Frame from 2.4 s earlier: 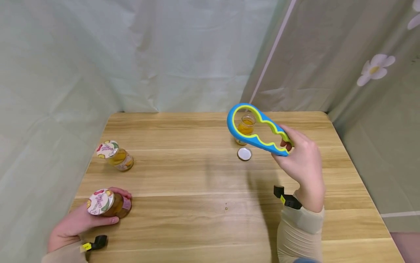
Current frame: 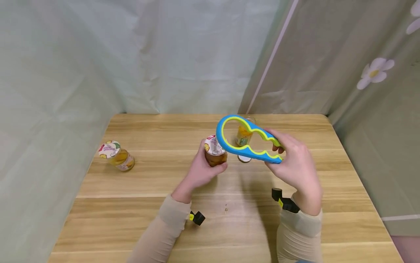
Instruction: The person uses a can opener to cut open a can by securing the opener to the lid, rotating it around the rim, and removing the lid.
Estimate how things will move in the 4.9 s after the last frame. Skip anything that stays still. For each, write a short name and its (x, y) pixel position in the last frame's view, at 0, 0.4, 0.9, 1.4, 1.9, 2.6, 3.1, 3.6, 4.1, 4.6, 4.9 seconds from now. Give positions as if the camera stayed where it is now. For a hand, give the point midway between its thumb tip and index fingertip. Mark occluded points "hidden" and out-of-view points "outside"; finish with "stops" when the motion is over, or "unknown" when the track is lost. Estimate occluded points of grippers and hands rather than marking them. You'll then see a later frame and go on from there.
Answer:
blue and green jar opener: (249, 140) (238, 147) (229, 153) (227, 154) (226, 154) (226, 156) (226, 157) (227, 158) (228, 164) (229, 169) (232, 160)
glass jar of brown fruit: (216, 154) (226, 162) (230, 164) (228, 164) (228, 164) (228, 165) (229, 166) (229, 167) (229, 170) stops
white printed jar lid: (215, 145) (228, 152) (234, 155) (232, 154) (231, 156) (231, 157) (232, 158) (233, 159) (234, 165) (235, 169) (238, 162)
left hand: (216, 153) (225, 160) (228, 165) (226, 163) (226, 164) (226, 165) (226, 166) (228, 167) (230, 174) stops
right hand: (259, 144) (248, 150) (242, 153) (239, 154) (238, 155) (238, 156) (239, 156) (239, 158) (238, 163) (240, 163) (241, 159)

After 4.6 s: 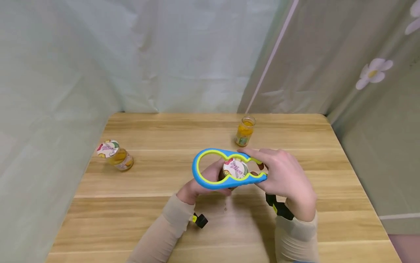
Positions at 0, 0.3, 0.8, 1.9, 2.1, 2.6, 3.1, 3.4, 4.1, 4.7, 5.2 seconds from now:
blue and green jar opener: (229, 169) (233, 160) (244, 139) (262, 129) (265, 129) (261, 130) (261, 131) (261, 131) (259, 131) stops
glass jar of brown fruit: (230, 175) (232, 173) (229, 164) (222, 134) (220, 131) (219, 129) (220, 128) (221, 128) (220, 130) stops
white printed jar lid: (235, 169) (239, 162) (249, 143) (266, 134) (268, 134) (265, 135) (265, 134) (265, 135) (263, 136) (262, 136) (260, 137)
left hand: (230, 177) (231, 175) (229, 165) (217, 137) (217, 132) (216, 129) (218, 128) (217, 128) (216, 130) (214, 130) (212, 130)
right hand: (240, 163) (242, 159) (253, 145) (267, 139) (268, 139) (266, 139) (266, 139) (265, 139) (264, 140) stops

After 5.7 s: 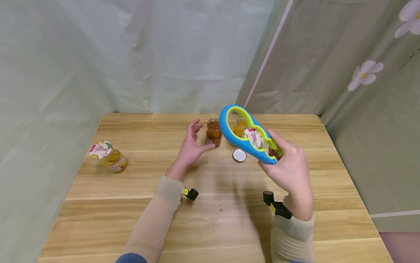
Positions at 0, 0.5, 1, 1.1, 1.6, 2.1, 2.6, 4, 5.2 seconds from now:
blue and green jar opener: (249, 135) (243, 138) (240, 140) (238, 141) (235, 144) (227, 154) (226, 155) (225, 158) (225, 161)
white printed jar lid: (253, 139) (247, 141) (244, 144) (243, 144) (240, 147) (232, 156) (232, 157) (231, 160) (230, 163)
left hand: (200, 131) (191, 129) (191, 129) (195, 132) (209, 141) (221, 148) (221, 148) (221, 150) (221, 154)
right hand: (255, 144) (251, 146) (248, 147) (247, 147) (243, 150) (234, 154) stops

